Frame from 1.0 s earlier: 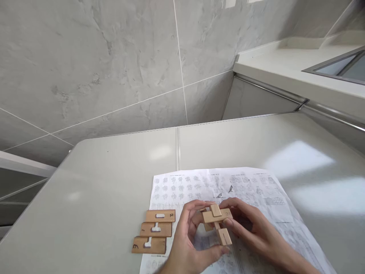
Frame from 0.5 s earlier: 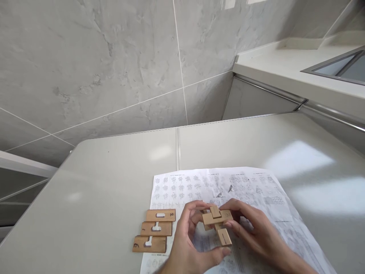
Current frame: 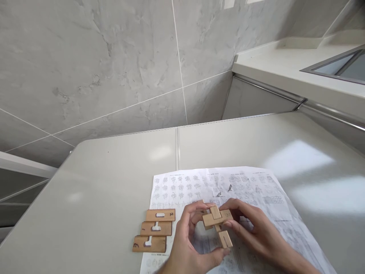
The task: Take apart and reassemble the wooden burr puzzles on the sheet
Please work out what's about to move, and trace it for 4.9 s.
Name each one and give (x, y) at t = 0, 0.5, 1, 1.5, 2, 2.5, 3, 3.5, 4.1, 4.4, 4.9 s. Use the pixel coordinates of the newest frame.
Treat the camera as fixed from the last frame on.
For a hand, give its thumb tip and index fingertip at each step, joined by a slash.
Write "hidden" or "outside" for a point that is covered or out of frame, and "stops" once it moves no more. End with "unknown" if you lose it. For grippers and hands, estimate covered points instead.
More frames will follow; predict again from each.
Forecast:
interlocked wooden burr puzzle: (218, 222) (217, 228) (215, 231) (215, 232) (215, 230) (217, 228) (199, 214) (195, 210) (209, 219) (214, 224) (220, 233)
wooden key stick marked 2: hidden (202, 206) (202, 206) (202, 206) (202, 206) (202, 206) (202, 206) (211, 214) (225, 225) (229, 230) (230, 237)
left hand: (227, 253)/(206, 211) (202, 217)/(212, 213) (212, 220)/(217, 230) (212, 222)/(214, 232) (212, 221)/(213, 233) (224, 253)/(208, 205) (216, 233)/(197, 199) (210, 223)/(189, 195) (230, 246)/(207, 203) (236, 258)/(214, 209) outside/(224, 216)
right hand: (223, 219)/(221, 221) (224, 228)/(221, 224) (221, 232)/(218, 231) (222, 233)/(219, 233) (222, 231)/(217, 228) (225, 229)/(221, 225) (221, 226)/(214, 213) (216, 230)/(207, 225) (230, 226)/(223, 212) (232, 233)/(228, 216) (236, 242)/(227, 221)

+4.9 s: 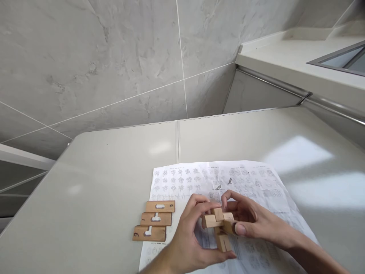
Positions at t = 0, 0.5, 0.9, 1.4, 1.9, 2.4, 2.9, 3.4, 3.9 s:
interlocked wooden burr puzzle: (218, 224) (218, 222) (214, 220) (216, 228) (218, 215) (259, 164) (264, 166) stops
wooden key stick marked 2: (229, 227) (224, 226) (221, 222) (225, 232) (228, 212) (255, 168) (261, 169) stops
left hand: (241, 269)/(223, 207) (241, 262)/(222, 207) (237, 255)/(218, 204) (238, 262)/(221, 211) (231, 244)/(214, 198) (210, 212)/(212, 200) (212, 214)/(216, 206) (224, 239)/(231, 241) (150, 237)/(148, 203)
right hand: (235, 232)/(226, 212) (229, 225)/(221, 217) (226, 215)/(220, 226) (226, 217)/(232, 240) (224, 205)/(224, 227) (256, 169)/(252, 168) (258, 168)/(250, 174) (233, 189)/(234, 208) (229, 196)/(235, 217)

